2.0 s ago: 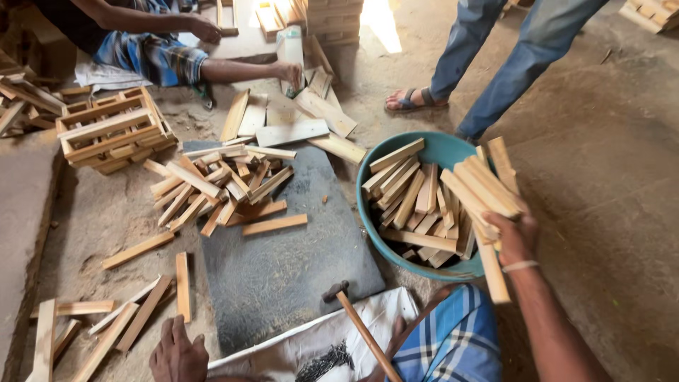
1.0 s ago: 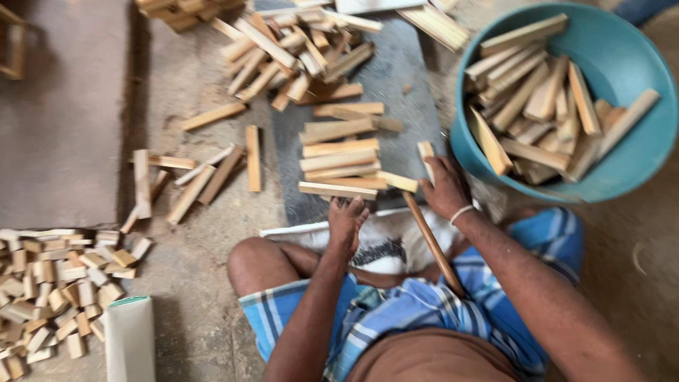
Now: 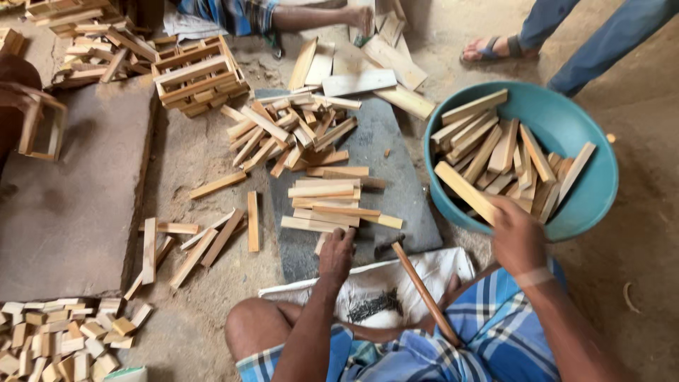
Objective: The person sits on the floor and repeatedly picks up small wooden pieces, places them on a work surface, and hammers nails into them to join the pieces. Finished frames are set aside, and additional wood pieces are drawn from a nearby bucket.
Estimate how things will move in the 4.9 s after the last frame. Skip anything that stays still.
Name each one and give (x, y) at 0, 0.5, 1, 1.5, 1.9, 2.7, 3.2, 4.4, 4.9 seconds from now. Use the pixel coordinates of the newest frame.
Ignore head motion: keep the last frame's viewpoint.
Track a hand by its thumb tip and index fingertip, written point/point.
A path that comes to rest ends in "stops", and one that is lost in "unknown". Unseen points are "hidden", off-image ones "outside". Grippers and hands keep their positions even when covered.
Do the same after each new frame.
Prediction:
wooden-handled hammer: (418, 284) (418, 284) (398, 259) (397, 268) (396, 268) (396, 268) (396, 268) (394, 267) (389, 261)
tan wooden slat: (468, 194) (386, 274) (319, 252) (313, 259) (313, 259) (313, 259) (313, 259) (304, 260) (304, 263)
left hand: (355, 246)/(355, 227) (348, 244)/(338, 225) (328, 250)/(329, 246) (349, 263)/(332, 236) (369, 297)/(359, 263) (380, 299)/(370, 276) (381, 300)/(372, 280) (318, 260)/(320, 251) (339, 251)/(330, 238)
right hand: (492, 210)/(492, 196) (414, 280)/(408, 271) (396, 271)/(400, 244) (408, 294)/(407, 268) (379, 279)/(375, 270) (388, 294)/(383, 287) (396, 296)/(383, 287) (397, 288)/(400, 292) (397, 288)/(403, 295)

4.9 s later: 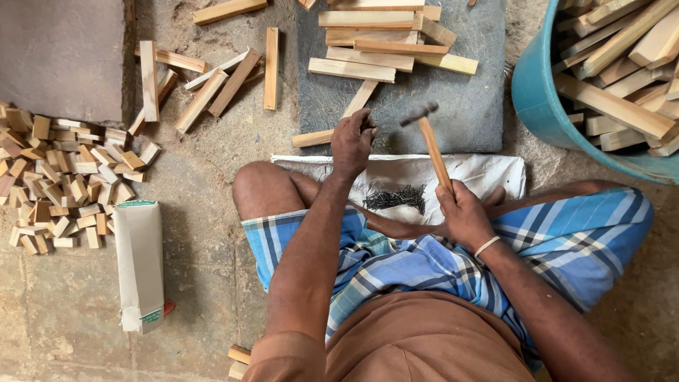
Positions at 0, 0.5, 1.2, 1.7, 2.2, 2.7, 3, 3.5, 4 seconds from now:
wooden-handled hammer: (435, 155) (427, 151) (436, 150) (462, 162) (455, 157) (410, 139) (412, 145) (430, 155) (407, 175)
left hand: (375, 130)/(369, 112) (373, 131)/(367, 111) (373, 140)/(364, 111) (379, 129)/(381, 110) (342, 140)/(353, 133) (345, 136)/(350, 131) (345, 139)/(348, 133) (365, 143)/(366, 131) (361, 140)/(366, 132)
right hand: (433, 186)/(437, 195) (438, 186)/(445, 179) (443, 188)/(456, 174) (462, 193)/(461, 202) (457, 187)/(454, 196) (427, 176)/(438, 156) (430, 181)/(440, 168) (447, 195)/(455, 180) (444, 198)/(449, 179)

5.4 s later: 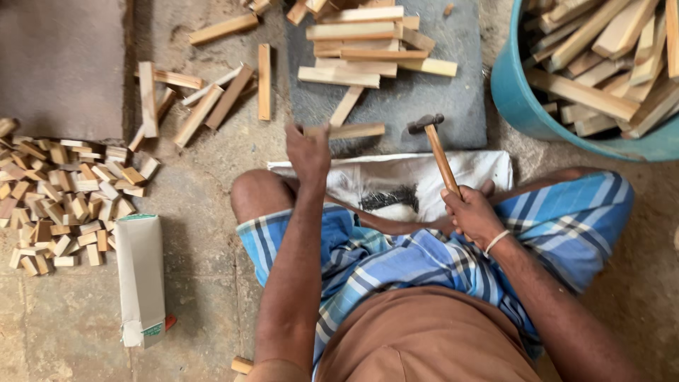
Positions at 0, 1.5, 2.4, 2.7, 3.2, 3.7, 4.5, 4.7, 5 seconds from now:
wooden-handled hammer: (442, 163) (422, 166) (398, 160) (454, 153) (433, 153) (443, 169) stops
tan wooden slat: (344, 132) (324, 144) (323, 146) (324, 146) (299, 146) (208, 101) stops
pale wooden slat: (338, 77) (338, 77) (338, 77) (338, 77) (338, 77) (341, 78) (349, 120) (351, 138) (338, 132)
left hand: (328, 126)/(305, 125) (348, 148)/(347, 135) (367, 139)/(359, 126) (365, 149)/(353, 119) (325, 136)/(332, 132) (330, 84)/(333, 67) (329, 135)/(333, 132) (353, 151)/(354, 147) (338, 136)/(346, 128)
right hand: (442, 191)/(447, 207) (423, 198)/(426, 206) (420, 195)/(432, 184) (453, 200)/(459, 186) (443, 195)/(445, 207) (447, 205)/(451, 218) (444, 199)/(444, 211) stops

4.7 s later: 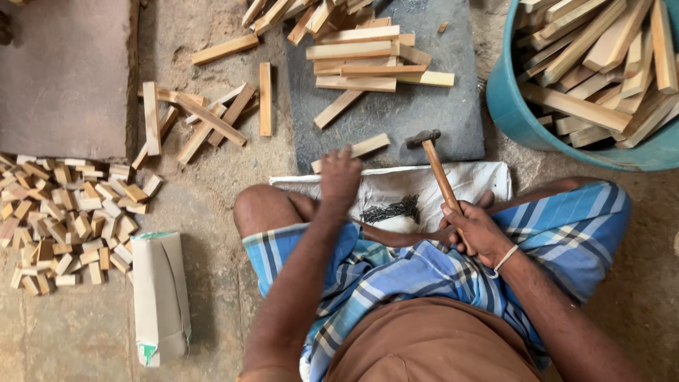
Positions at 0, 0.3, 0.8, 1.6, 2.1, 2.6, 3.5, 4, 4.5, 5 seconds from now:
wooden-handled hammer: (442, 178) (441, 176) (441, 176) (426, 171) (425, 171) (400, 168) (444, 169) (423, 168) stops
pale wooden slat: (351, 153) (339, 147) (332, 148) (332, 148) (325, 150) (324, 151) (333, 136) (333, 149) stops
left hand: (354, 165)/(354, 161) (339, 150)/(345, 142) (407, 211)/(411, 207) (369, 166)/(376, 153) (362, 146)/(362, 131) (364, 150)/(360, 134) (359, 122)/(353, 107) (380, 179)/(383, 172) (396, 209)/(401, 205) (367, 163)/(365, 153)
right hand: (446, 209)/(446, 218) (445, 209)/(446, 220) (444, 208)/(445, 217) (430, 203)/(429, 207) (427, 202)/(427, 211) (421, 201)/(432, 192) (450, 201)/(450, 213) (434, 200)/(436, 213) (429, 201)/(434, 211) (427, 201)/(430, 212)

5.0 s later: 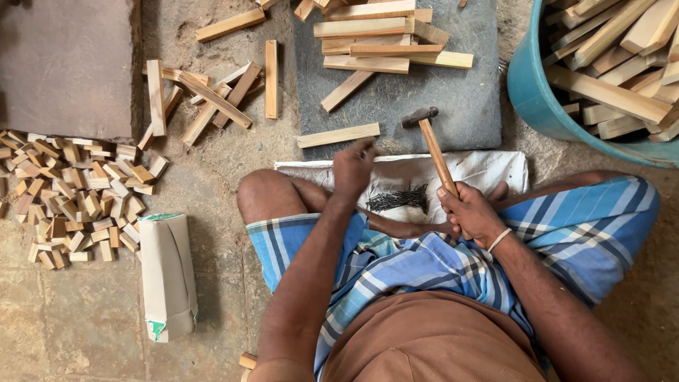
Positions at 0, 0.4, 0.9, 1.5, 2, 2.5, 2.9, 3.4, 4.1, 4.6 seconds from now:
wooden-handled hammer: (437, 156) (438, 158) (418, 154) (414, 152) (459, 166) (457, 164) (455, 156) (428, 155) (438, 161) (439, 159)
pale wooden slat: (338, 136) (335, 136) (335, 138) (336, 138) (232, 112) stops
orange-toned wooden slat: (366, 64) (366, 64) (366, 64) (366, 64) (366, 64) (362, 90) (342, 132) (342, 132) (342, 132) (336, 136)
left hand: (377, 149)/(376, 138) (377, 129)/(374, 114) (380, 133)/(373, 116) (376, 139)/(363, 108) (347, 89)/(347, 80) (384, 100)/(394, 88) (392, 156)/(397, 146) (412, 202)/(421, 201) (358, 133)/(361, 126) (378, 128)/(374, 112)
right hand: (438, 191)/(441, 201) (440, 193)/(442, 204) (436, 193)/(448, 178) (433, 191)/(446, 182) (460, 204)/(463, 216) (456, 200)/(460, 213) (459, 190)/(460, 204) (431, 191)/(438, 201) (440, 195)/(445, 206) (440, 191)/(445, 205)

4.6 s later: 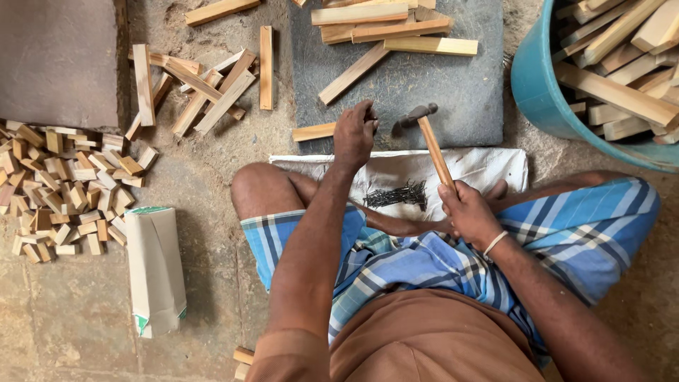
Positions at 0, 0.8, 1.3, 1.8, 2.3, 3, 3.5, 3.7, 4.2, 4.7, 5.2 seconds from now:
wooden-handled hammer: (437, 154) (467, 161) (454, 153) (431, 151) (439, 151) (436, 150) (433, 148) (423, 152) (505, 160) (449, 162) (456, 161)
orange-toned wooden slat: (333, 129) (335, 129) (346, 99) (344, 128) (344, 128) (331, 132) (330, 135) (329, 136) (331, 136) (250, 114) (245, 102)
pinkish-beige wooden slat: (353, 73) (353, 73) (353, 73) (353, 73) (353, 73) (353, 73) (353, 73) (353, 73) (353, 73) (353, 73) (360, 87)
left hand: (376, 120)/(372, 103) (360, 122)/(353, 91) (361, 92)/(352, 78) (393, 172)/(398, 161) (401, 190)/(406, 185) (350, 131)/(355, 125) (369, 131)/(364, 112) (369, 131)/(365, 114) (369, 137)/(360, 108) (301, 106)/(304, 89) (334, 110)/(337, 105)
right hand: (438, 186)/(442, 200) (452, 188)/(457, 177) (458, 191)/(459, 203) (440, 189)/(438, 194) (439, 187)/(443, 197) (436, 185)/(438, 195) (436, 182)/(444, 187) (437, 191)/(446, 176) (483, 196)/(486, 176) (454, 202)/(458, 216) (455, 199)/(461, 211)

